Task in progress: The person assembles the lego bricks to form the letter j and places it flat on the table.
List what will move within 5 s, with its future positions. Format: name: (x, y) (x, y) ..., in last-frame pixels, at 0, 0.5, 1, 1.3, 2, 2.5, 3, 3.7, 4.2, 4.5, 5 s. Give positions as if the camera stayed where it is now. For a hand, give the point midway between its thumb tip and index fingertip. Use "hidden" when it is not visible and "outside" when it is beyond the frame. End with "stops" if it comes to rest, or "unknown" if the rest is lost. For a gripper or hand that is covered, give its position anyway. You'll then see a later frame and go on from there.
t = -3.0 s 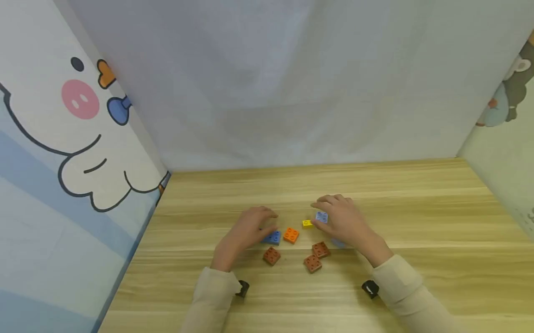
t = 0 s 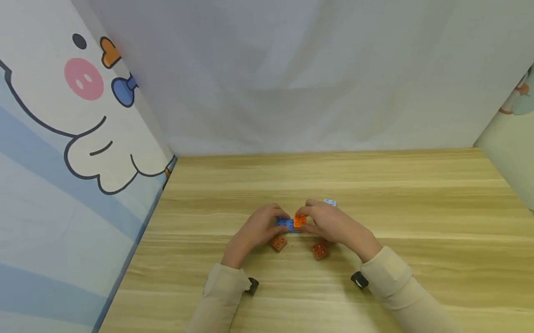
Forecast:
brown square lego brick: (279, 243) (279, 243) (279, 243) (279, 243) (276, 240) (273, 220) (274, 221) (275, 221) stops
left hand: (285, 221) (285, 221) (285, 220) (280, 221) (276, 237) (273, 217) (275, 216) (277, 219) (276, 218) (279, 217) (292, 219)
right hand: (295, 219) (295, 220) (294, 219) (294, 220) (293, 219) (293, 219) (293, 219) (293, 219) (293, 219) (297, 215) (316, 230)

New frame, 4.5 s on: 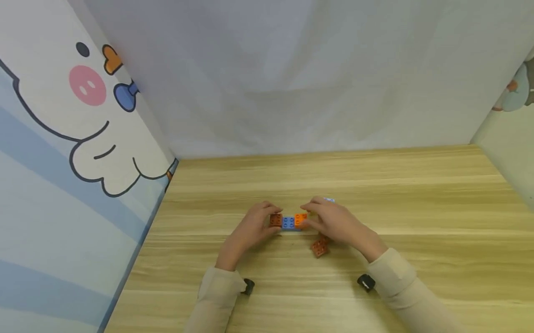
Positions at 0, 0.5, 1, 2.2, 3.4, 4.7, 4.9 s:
brown square lego brick: (325, 238) (325, 238) (325, 233) (301, 214) stops
left hand: (279, 217) (292, 218) stops
right hand: (297, 214) (316, 229) (317, 230) (293, 211) (292, 214) (311, 242) (312, 245)

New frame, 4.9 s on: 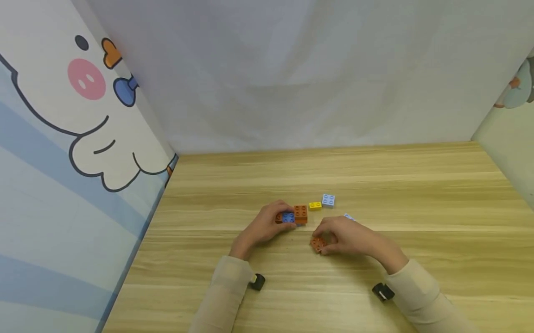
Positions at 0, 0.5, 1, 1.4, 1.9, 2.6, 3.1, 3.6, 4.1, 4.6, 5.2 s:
brown square lego brick: (318, 243) (312, 235) (303, 212) stops
light blue square lego brick: (348, 217) (348, 217) (348, 217) (348, 217) (348, 217) (348, 217) (348, 217) (348, 217) (347, 221) (342, 215) (319, 200)
right hand: (311, 241) (305, 232) (296, 211) (294, 205) (294, 207) (294, 208) (302, 207) (327, 213) (336, 217) (331, 213) (309, 199)

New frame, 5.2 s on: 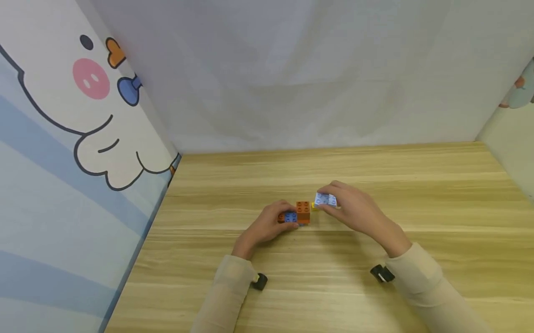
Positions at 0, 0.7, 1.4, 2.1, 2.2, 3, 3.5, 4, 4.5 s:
light blue square lego brick: (322, 200) (303, 201) stops
light blue square lego brick: (332, 201) (332, 201) (332, 201) (332, 201) (332, 201) (332, 201) (330, 200) (331, 199) (322, 193)
right hand: (312, 199) (295, 201) (295, 203) (295, 203) (295, 203) (322, 196) (325, 196) (324, 195) (317, 192)

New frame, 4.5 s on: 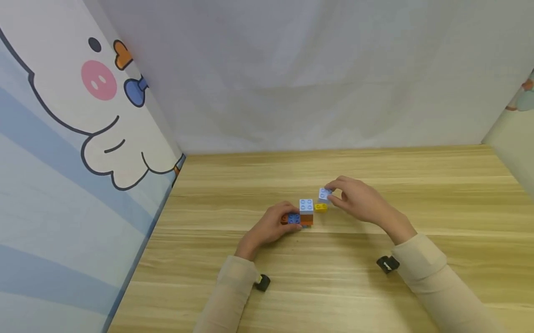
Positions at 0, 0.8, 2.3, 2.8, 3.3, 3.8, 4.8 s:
long blue lego brick: (295, 220) (294, 220) (293, 221) (293, 221) (293, 222) (294, 222) (294, 232)
light blue square lego brick: (325, 195) (307, 198) (306, 202) (305, 202) (305, 203) (306, 195) (304, 196)
left hand: (297, 217) (297, 216) (297, 217) (294, 216) (279, 217) (279, 215) (278, 220)
right hand: (321, 194) (304, 195) (300, 202) (300, 201) (301, 204) (303, 197) (299, 196)

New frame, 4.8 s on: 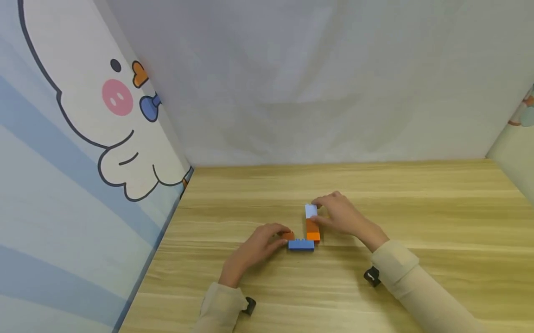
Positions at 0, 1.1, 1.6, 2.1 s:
small yellow lego brick: hidden (327, 220) (328, 207) (317, 202)
right hand: (306, 209) (323, 218) (324, 205) (315, 199)

